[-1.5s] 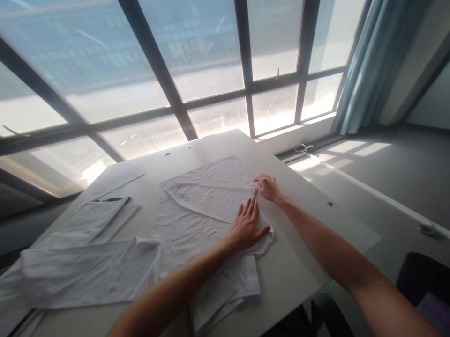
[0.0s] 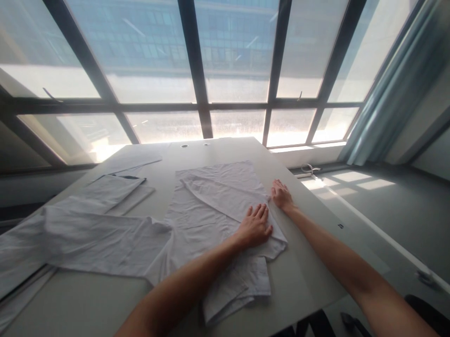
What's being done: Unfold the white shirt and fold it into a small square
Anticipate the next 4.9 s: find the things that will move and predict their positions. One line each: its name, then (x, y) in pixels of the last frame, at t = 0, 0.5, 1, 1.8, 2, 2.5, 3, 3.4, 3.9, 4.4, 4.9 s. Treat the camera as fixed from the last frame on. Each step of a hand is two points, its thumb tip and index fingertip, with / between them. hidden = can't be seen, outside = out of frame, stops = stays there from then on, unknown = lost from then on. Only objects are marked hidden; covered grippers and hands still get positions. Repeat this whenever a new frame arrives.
left hand: (273, 227)/(270, 209) (274, 228)/(270, 210) (274, 228)/(270, 210) (271, 229)/(269, 209) (273, 230)/(270, 210) (276, 236)/(278, 220) (290, 277)/(300, 253) (290, 280)/(301, 258) (289, 285)/(301, 260) stops
right hand: (272, 188)/(270, 182) (248, 190)/(247, 182) (247, 181)/(247, 173) (246, 169)/(249, 164) (247, 166)/(250, 162) (254, 197)/(250, 192) (260, 190)/(257, 185) (276, 184)/(274, 177) (243, 205)/(242, 195) (244, 205)/(244, 195) (261, 189)/(259, 185)

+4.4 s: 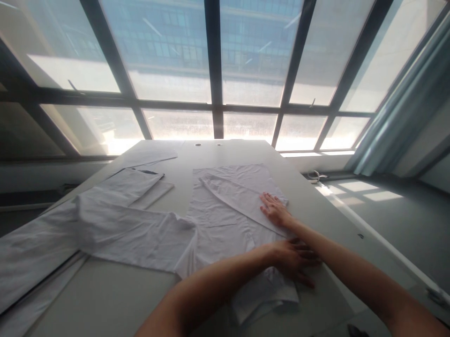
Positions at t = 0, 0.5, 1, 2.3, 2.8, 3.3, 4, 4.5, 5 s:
white long-sleeved shirt: (240, 230) (240, 230) (240, 230) (240, 230) (240, 230) (252, 231) (254, 224) (251, 229) (250, 227)
left hand: (315, 287)/(324, 263) (316, 288)/(325, 265) (289, 228)/(288, 213) (275, 221)/(275, 211) (106, 212)/(106, 202) (105, 209)/(103, 202) (224, 218)/(228, 204) (171, 219)/(178, 215) (169, 224)/(175, 215)
right hand: (262, 206)/(261, 196) (278, 191)/(274, 188) (285, 186)/(278, 186) (293, 187)/(288, 188) unknown

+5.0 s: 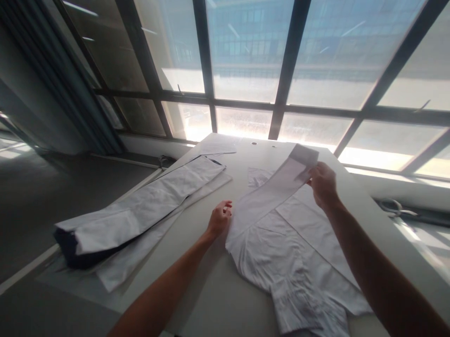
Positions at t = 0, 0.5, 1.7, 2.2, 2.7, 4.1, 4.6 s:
left hand: (229, 209)/(233, 204) (240, 216)/(244, 212) (242, 210)/(246, 203) (254, 260)/(257, 262) (251, 261)/(257, 261) (261, 238)/(262, 221) (264, 235)/(265, 219)
right hand: (308, 170)/(306, 167) (331, 164)/(332, 159) unknown

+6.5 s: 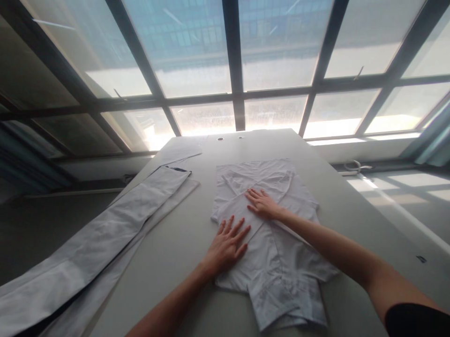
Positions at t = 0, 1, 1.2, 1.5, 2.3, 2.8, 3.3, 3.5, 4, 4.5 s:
left hand: (247, 245)/(251, 227) (240, 215)/(236, 202) (240, 214)/(237, 201) (239, 214)/(235, 201) (239, 215)/(237, 203) (243, 231)/(241, 214) (240, 205)/(239, 193) (242, 205)/(241, 194) (233, 237)/(234, 219) (229, 211)/(230, 199)
right hand: (249, 205)/(246, 193) (273, 182)/(272, 175) (269, 187)/(271, 177) (271, 206)/(275, 193) (288, 207)/(291, 195) (288, 220)/(286, 206) (278, 199)/(278, 187) (278, 198)/(277, 187) (293, 218)/(288, 205) (299, 224)/(293, 210)

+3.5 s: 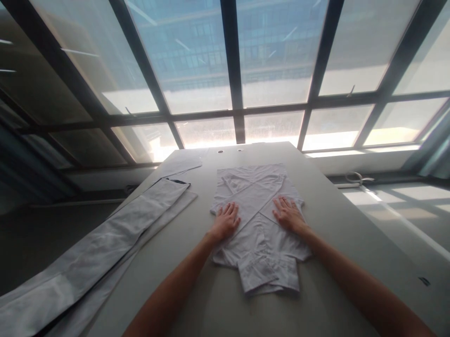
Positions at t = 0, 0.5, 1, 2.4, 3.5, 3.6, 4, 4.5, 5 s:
white long-sleeved shirt: (258, 219) (258, 219) (258, 219) (258, 219) (258, 219) (258, 219) (258, 219) (261, 212) (257, 208)
left hand: (238, 218)/(238, 206) (227, 253)/(230, 234) (224, 224)/(227, 212) (237, 282)/(257, 264) (243, 266)/(262, 262) (243, 267)/(262, 262) (243, 269)/(262, 262) (249, 267)/(260, 258) (248, 251)/(243, 259)
right hand: (275, 211)/(275, 200) (290, 233)/(285, 219) (296, 239)/(290, 225) (292, 253)/(282, 244) (283, 264)/(277, 249) (282, 266)/(276, 250) (288, 269)/(275, 255) (302, 281)/(280, 259) (284, 243)/(286, 247)

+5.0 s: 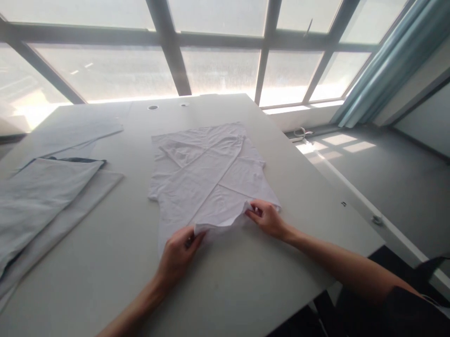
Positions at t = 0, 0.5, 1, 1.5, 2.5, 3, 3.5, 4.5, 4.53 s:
left hand: (205, 233)/(202, 240) (197, 233)/(198, 213) (226, 232)/(226, 209) (217, 244)/(216, 217) (199, 226)/(199, 208) (227, 234)/(232, 212) (217, 247)/(211, 219) (227, 181)/(222, 171) (227, 181)/(222, 171)
right hand: (245, 211)/(247, 213) (249, 207)/(245, 199) (220, 240)/(220, 210) (244, 219)/(243, 197) (270, 191)/(261, 186) (229, 231)/(218, 212) (240, 229)/(238, 205) (270, 189)/(267, 182) (270, 188)/(267, 181)

